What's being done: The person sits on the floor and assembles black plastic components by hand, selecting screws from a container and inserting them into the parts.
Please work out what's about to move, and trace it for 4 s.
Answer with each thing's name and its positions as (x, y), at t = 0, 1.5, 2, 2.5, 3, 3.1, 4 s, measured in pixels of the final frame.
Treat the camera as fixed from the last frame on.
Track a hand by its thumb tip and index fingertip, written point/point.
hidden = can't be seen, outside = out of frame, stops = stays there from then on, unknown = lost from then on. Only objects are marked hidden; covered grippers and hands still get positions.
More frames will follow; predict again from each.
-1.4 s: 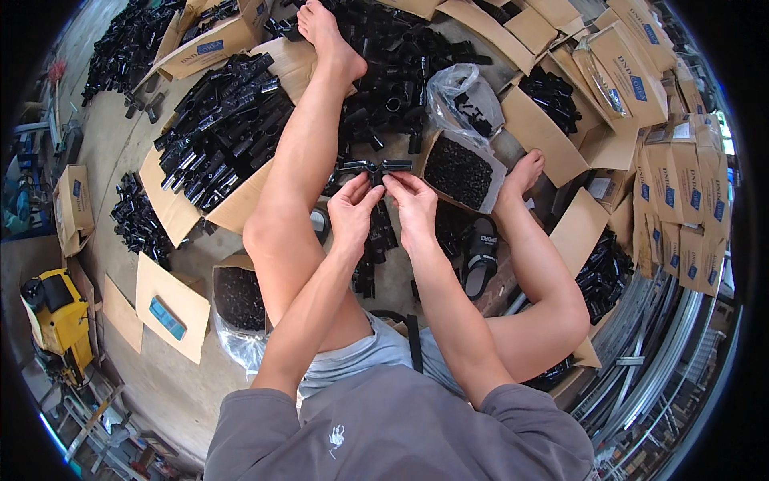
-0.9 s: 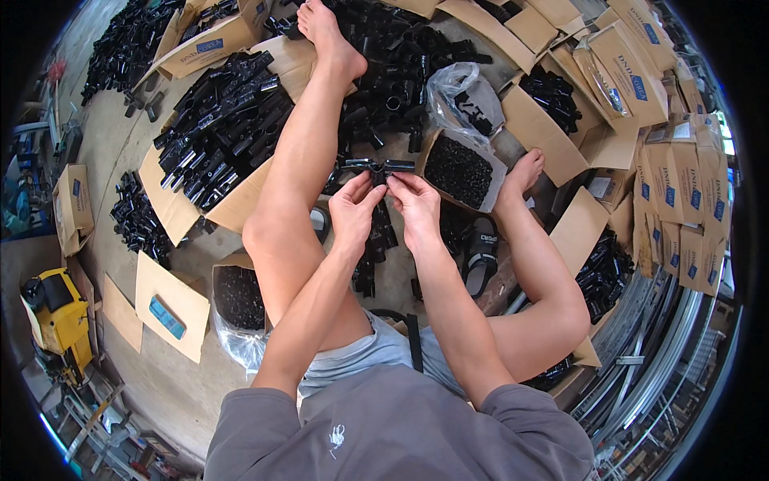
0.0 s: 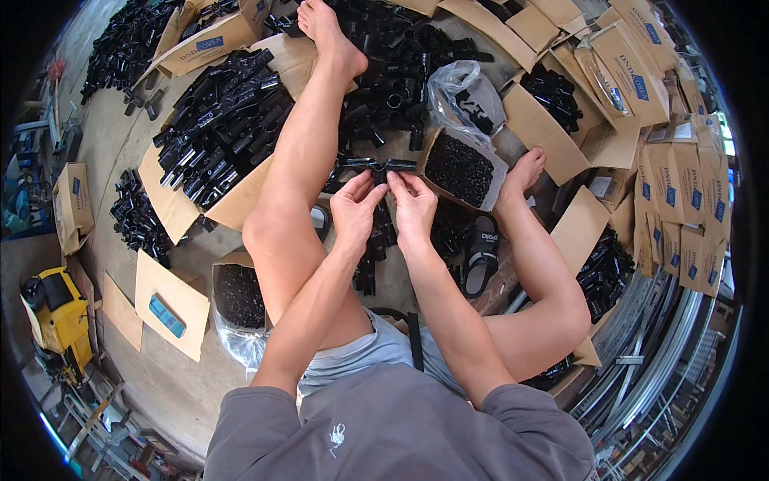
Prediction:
black T-shaped pipe joint: (380, 167) (384, 168) (386, 169) (387, 169) (381, 176) (381, 176) (389, 190)
left hand: (385, 187)/(371, 171) (388, 188)/(374, 170) (389, 188)/(375, 170) (380, 174)/(381, 163) (390, 182)/(388, 166) (392, 183)/(393, 170) (390, 187)/(396, 180)
right hand: (391, 175)/(392, 170) (393, 176)/(397, 175) (396, 178)/(399, 175) (420, 171)/(420, 163) (390, 236)/(399, 231) (396, 232)/(403, 229) (419, 225)/(418, 222)

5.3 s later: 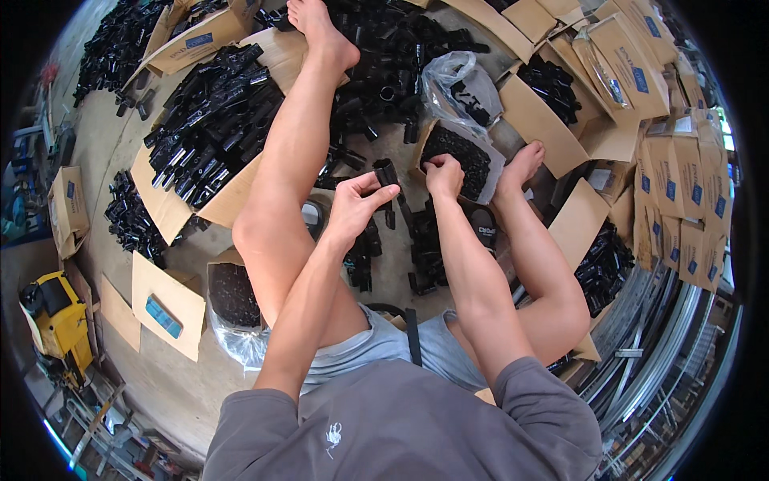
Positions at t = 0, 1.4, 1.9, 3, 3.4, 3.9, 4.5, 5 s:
black T-shaped pipe joint: (387, 184) (396, 194) (397, 193) (394, 201) (396, 201) (391, 188) stops
left hand: (396, 188)/(397, 179) (404, 201)/(408, 191) (401, 204)/(400, 191) (386, 185)/(400, 193) (390, 188)/(395, 196) (389, 182)/(387, 184) (394, 189)/(389, 186) (393, 187)/(388, 183)
right hand: (427, 165)/(434, 162) (416, 196)/(417, 193) (405, 198)/(407, 193) (457, 155)/(456, 155) (444, 150)/(450, 147) (439, 166)/(440, 159) (405, 193)/(408, 187) (404, 188)/(409, 187)

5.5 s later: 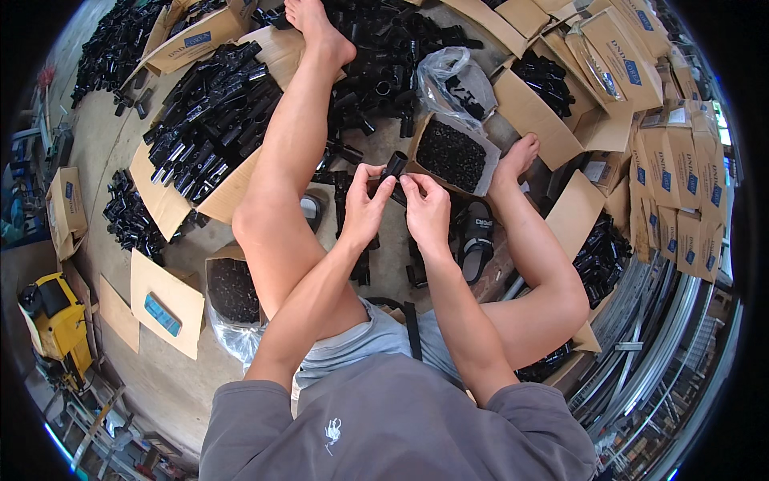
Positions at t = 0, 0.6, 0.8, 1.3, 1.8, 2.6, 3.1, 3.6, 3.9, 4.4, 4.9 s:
black T-shaped pipe joint: (392, 176) (390, 170) (379, 170) (380, 167) (378, 169) (394, 214) (390, 181) (382, 175) (387, 178) (387, 179) (376, 184)
left hand: (392, 179)/(386, 174) (384, 182)/(379, 172) (372, 176)/(369, 172) (372, 173)/(369, 177) (375, 173)/(372, 178) (411, 226)/(413, 217) (385, 210)/(380, 193) (363, 200)/(361, 177) (367, 203)/(366, 181) (371, 200)/(368, 173) (372, 202)/(369, 172)
right hand: (406, 178)/(407, 178) (403, 182)/(406, 181) (393, 178)/(397, 175) (393, 179)/(397, 178) (393, 176)/(397, 173) (433, 172)/(437, 192) (459, 157)/(446, 169) (427, 162)/(433, 159) (423, 167)/(427, 163) (415, 169)/(411, 162) (384, 192)/(380, 182)

